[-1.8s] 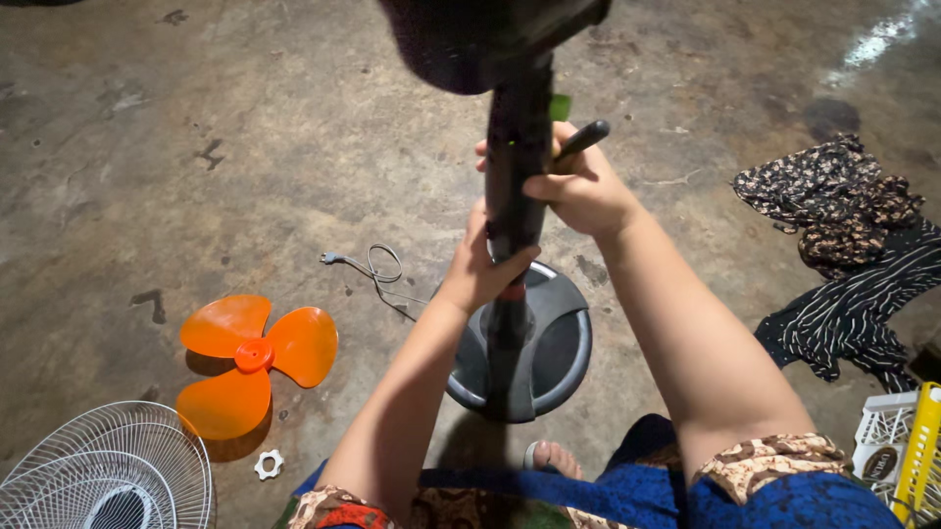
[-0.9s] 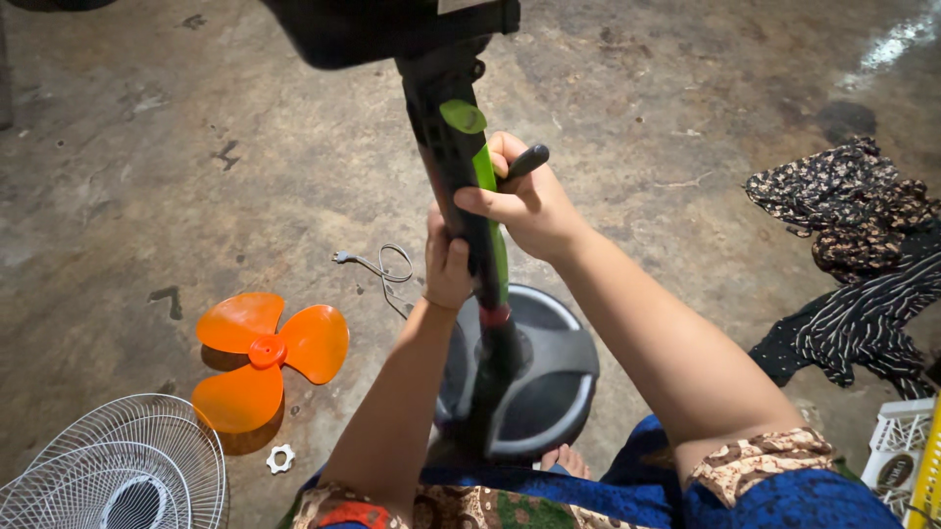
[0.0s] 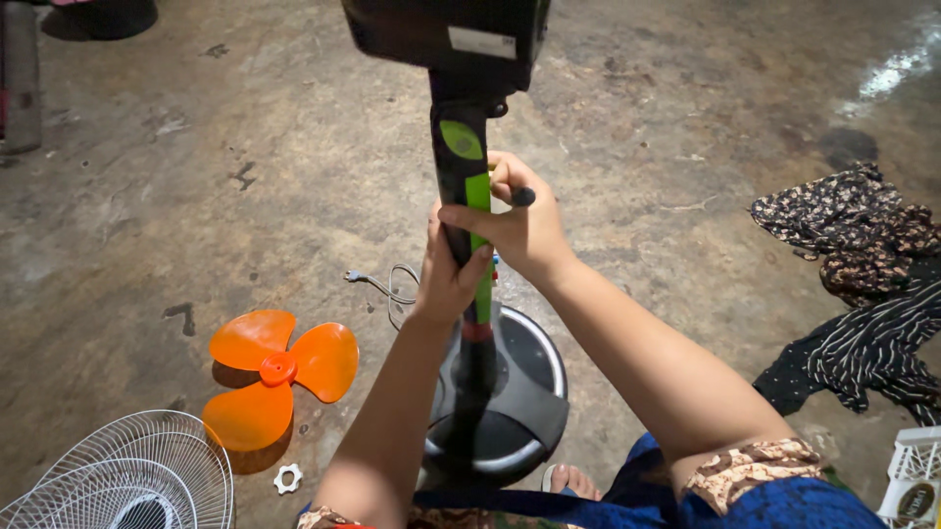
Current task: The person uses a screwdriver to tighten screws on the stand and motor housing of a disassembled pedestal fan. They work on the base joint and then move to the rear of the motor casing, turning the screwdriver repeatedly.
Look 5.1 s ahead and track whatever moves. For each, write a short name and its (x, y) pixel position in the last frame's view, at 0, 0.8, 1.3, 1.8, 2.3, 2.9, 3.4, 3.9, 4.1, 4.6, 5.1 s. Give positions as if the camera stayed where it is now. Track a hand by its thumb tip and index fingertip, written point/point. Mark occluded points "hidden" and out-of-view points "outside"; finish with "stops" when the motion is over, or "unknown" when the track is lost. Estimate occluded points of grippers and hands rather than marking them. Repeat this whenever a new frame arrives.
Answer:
black pedestal fan stand: (470, 235) (464, 214) (426, 198) (391, 194) (383, 193) (396, 225) (402, 218) (425, 213) (439, 214) (467, 210) (451, 230)
black-handled screwdriver: (520, 197) (535, 186) (544, 190) (497, 268) (467, 301) (461, 291) (475, 284) (471, 239) (467, 230) (486, 227) hidden
gray power cord with plug: (398, 291) (398, 291) (398, 291) (398, 291) (398, 291) (401, 288) (407, 271) (412, 259) (415, 263) (372, 258) (378, 225)
left hand: (485, 244)/(452, 199) (490, 247)/(451, 185) (465, 200)/(391, 174) (432, 186)/(372, 179) (429, 187)/(371, 181) (414, 282)/(408, 255) (421, 266)/(409, 234) (427, 270)/(421, 232) (431, 272)/(429, 232) (346, 245)/(343, 240) (371, 204)/(361, 197)
right hand: (449, 215)/(470, 188) (481, 205)/(510, 193) (525, 193)/(539, 188) (489, 261)/(490, 276) (466, 304)/(468, 304) (463, 299)/(465, 292) (472, 291)/(475, 281) (448, 269)/(455, 240) (434, 261)/(441, 218) (446, 255)/(464, 194) (441, 275)/(441, 214)

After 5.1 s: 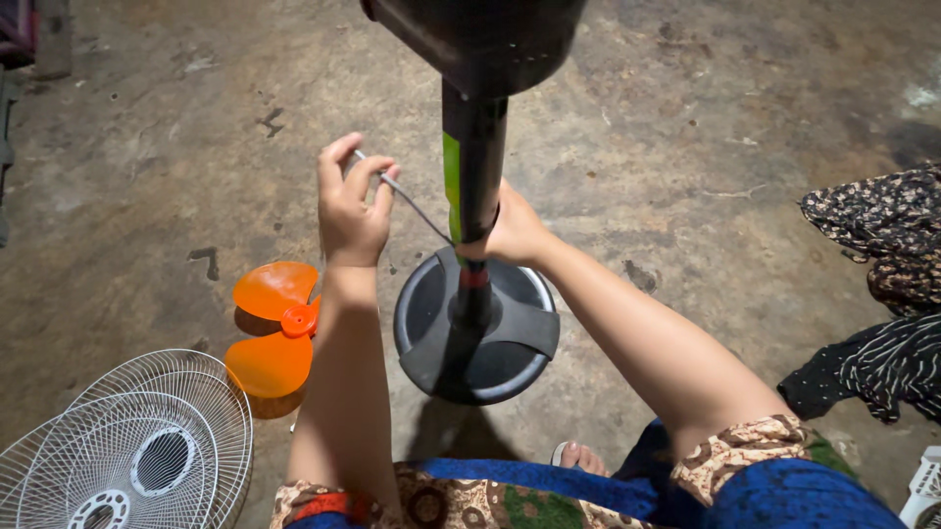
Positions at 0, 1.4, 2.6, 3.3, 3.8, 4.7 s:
black-handled screwdriver: hidden (524, 273) (505, 182) (506, 192) stops
gray power cord with plug: (401, 193) (398, 227) (390, 244) stops
left hand: (395, 172)/(386, 164) (405, 266)/(404, 254) (490, 274)/(482, 259) (490, 278)/(483, 258) (489, 286)/(489, 271) (485, 277)/(484, 261)
right hand: (459, 249)/(464, 188) (524, 282)/(528, 280) (448, 225)/(486, 181) (444, 233)/(493, 193) (456, 247)/(481, 198) (447, 239)/(484, 204)

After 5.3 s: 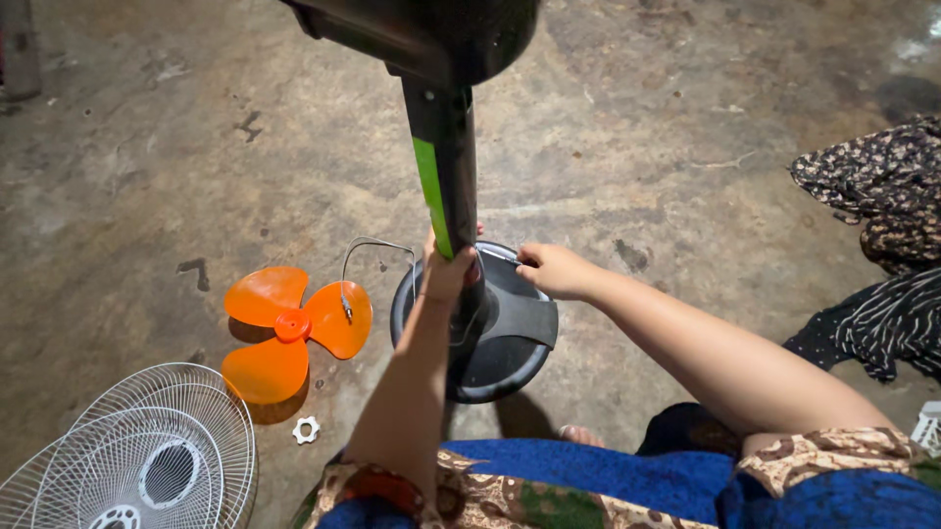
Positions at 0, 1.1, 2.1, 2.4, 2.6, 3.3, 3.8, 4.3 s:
black pedestal fan stand: (451, 206) (450, 208) (428, 205) (429, 205) (431, 204) (432, 202) (442, 200) (446, 203)
black-handled screwdriver: (520, 263) (515, 267) (511, 266) (511, 266) (512, 265) (500, 261) (492, 268) (498, 275)
left hand: (472, 251)/(464, 226) (487, 253)/(456, 225) (461, 277)/(452, 248) (466, 273)/(454, 246) (468, 272)/(453, 240) (445, 235)/(443, 220) (449, 243)/(445, 215) (453, 243)/(452, 214)
right hand: (517, 270)/(519, 265) (516, 275)/(518, 270) (511, 273)/(510, 265) (509, 272)/(512, 267) (512, 272)/(516, 269) (502, 273)/(511, 265) (487, 275)/(492, 288) (493, 266)/(499, 281)

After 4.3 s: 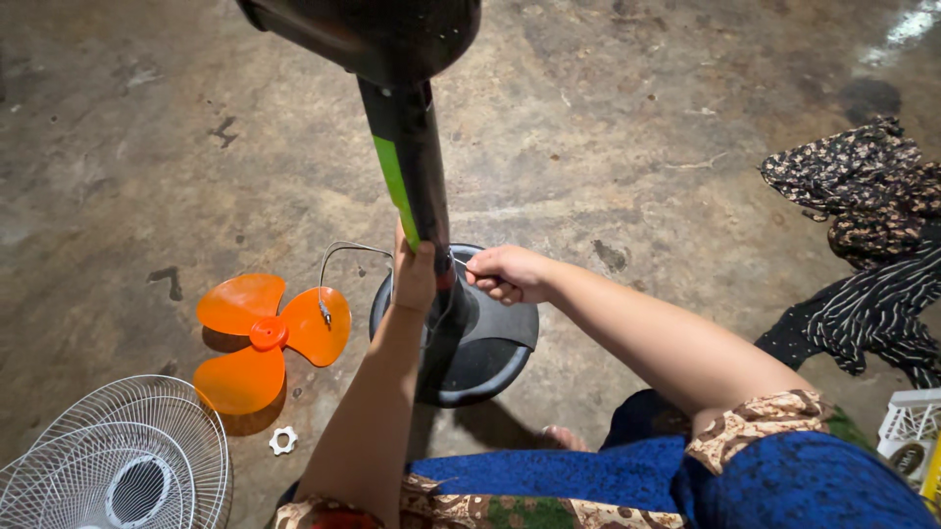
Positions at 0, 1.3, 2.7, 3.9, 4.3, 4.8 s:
left hand: (426, 242)/(426, 214) (437, 236)/(429, 217) (433, 240)/(430, 220) (462, 264)/(468, 270) (461, 260)/(471, 263) (464, 259)/(475, 259)
right hand: (470, 265)/(477, 279) (468, 271)/(471, 271) (476, 266)/(472, 268) (479, 271)/(481, 259) (487, 267)/(490, 281) (489, 265)/(499, 284)

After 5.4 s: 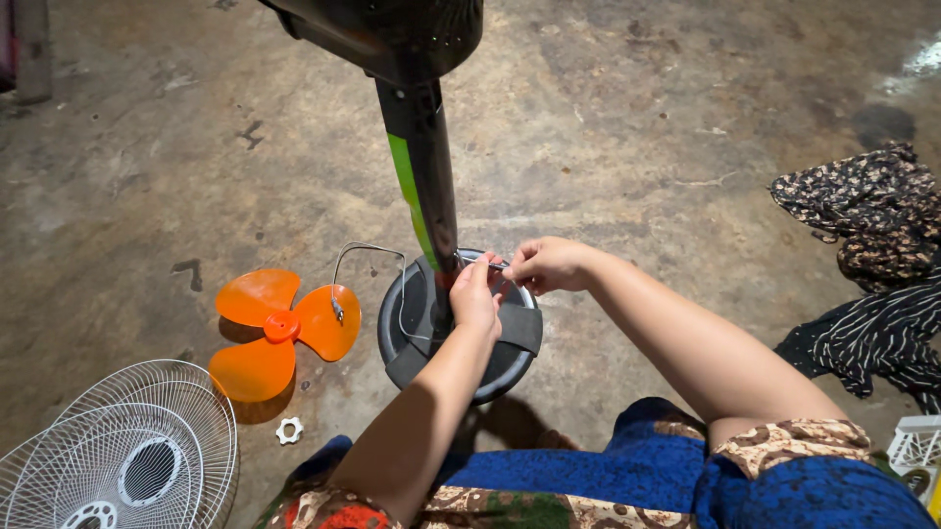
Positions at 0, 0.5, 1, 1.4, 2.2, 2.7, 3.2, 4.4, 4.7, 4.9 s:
black-handled screwdriver: (504, 269) (499, 273) (505, 275) (501, 262) (482, 250) stops
left hand: (481, 258)/(491, 261) (487, 253)/(503, 261) (384, 215)/(377, 213) (456, 226)/(433, 194) (462, 225)/(439, 196) stops
right hand: (507, 270)/(515, 273) (504, 273)/(511, 276) (497, 267)/(497, 279) (490, 276)/(496, 268) (470, 254)/(471, 265) (472, 258)/(476, 264) (470, 257)/(473, 265) (472, 256)/(474, 260) (471, 251)/(474, 266) (470, 259)/(473, 261)

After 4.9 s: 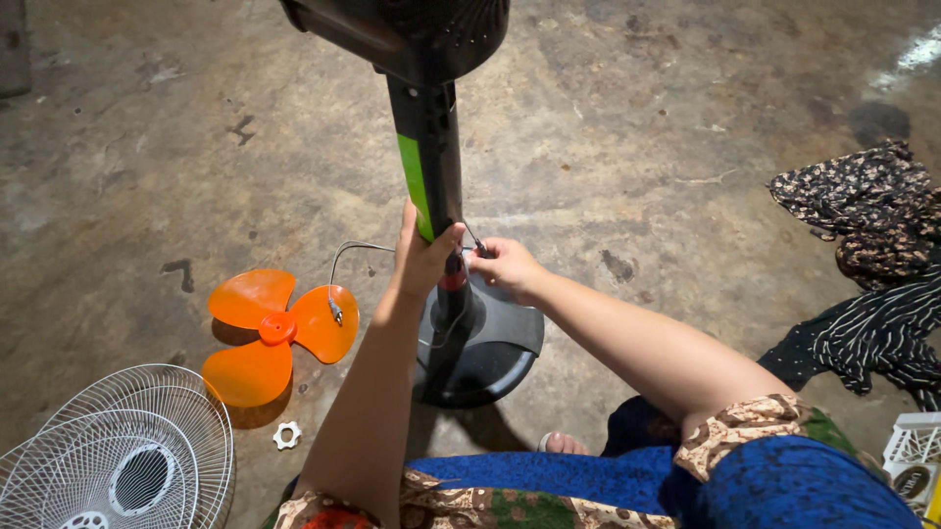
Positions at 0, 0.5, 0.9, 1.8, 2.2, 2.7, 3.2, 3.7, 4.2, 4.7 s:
black pedestal fan stand: (437, 200) (436, 202) (434, 201) (435, 201) (440, 202) (440, 203) (432, 201) (424, 178) (356, 193) (341, 190)
black-handled screwdriver: (481, 248) (474, 251) (485, 268) (478, 267) (482, 254) (488, 246) (494, 250) (472, 269) (465, 266) (458, 269)
left hand: (461, 226)/(441, 199) (462, 226)/(440, 198) (460, 225)/(440, 204) (462, 223)/(440, 207) (464, 225)/(438, 192) (463, 226)/(440, 194) (459, 218)/(432, 195) (454, 217)/(439, 192) (338, 196)/(375, 154) (315, 188)/(354, 158)
right hand: (467, 258)/(469, 261) (465, 254)/(468, 266) (469, 256)/(475, 265) (469, 249)/(467, 266) (470, 260)/(475, 259) (472, 263)/(474, 255) (484, 262)/(477, 260) (449, 300)/(453, 280) (437, 301)/(450, 279) (431, 304)/(451, 290)

